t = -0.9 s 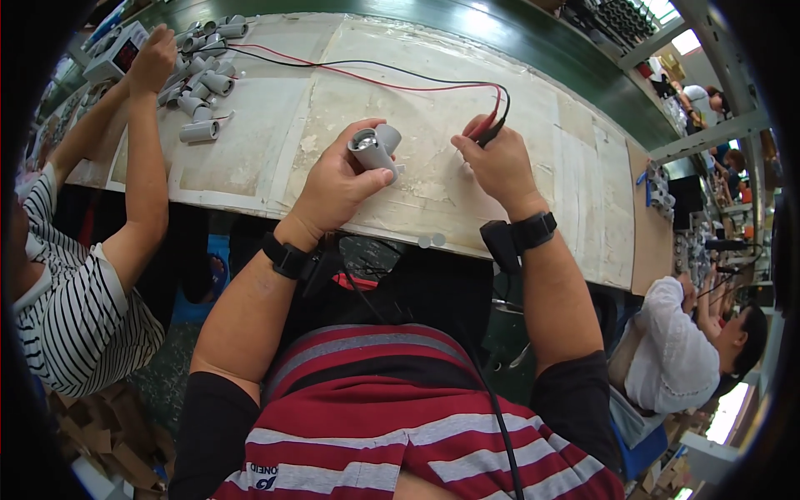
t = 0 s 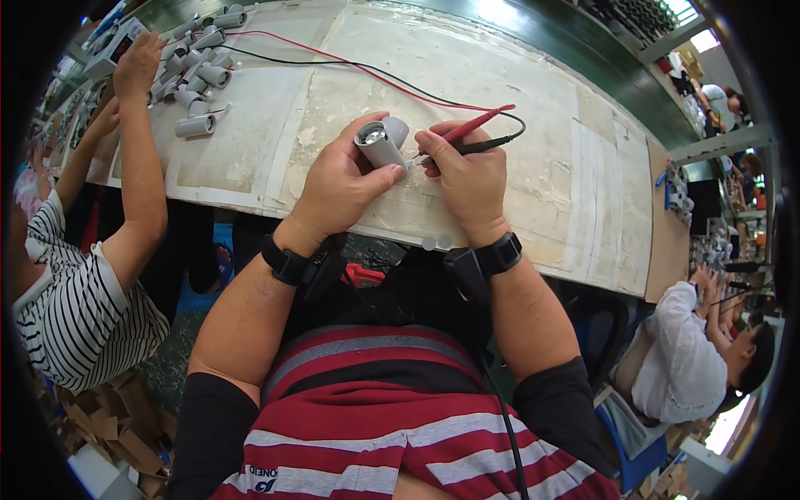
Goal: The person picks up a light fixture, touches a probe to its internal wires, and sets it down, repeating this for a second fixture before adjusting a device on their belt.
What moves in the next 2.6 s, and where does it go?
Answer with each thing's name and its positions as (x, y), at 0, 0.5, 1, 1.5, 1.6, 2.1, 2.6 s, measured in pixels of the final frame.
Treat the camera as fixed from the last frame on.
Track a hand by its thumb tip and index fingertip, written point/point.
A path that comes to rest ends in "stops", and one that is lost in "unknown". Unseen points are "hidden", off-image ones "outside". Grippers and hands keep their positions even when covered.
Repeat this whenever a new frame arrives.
right hand: (425, 133)/(429, 132) (420, 127)/(427, 114) (417, 135)/(426, 124) (418, 131)/(422, 134) (420, 131)/(423, 135) (422, 136)/(424, 141) (424, 134)/(427, 142)

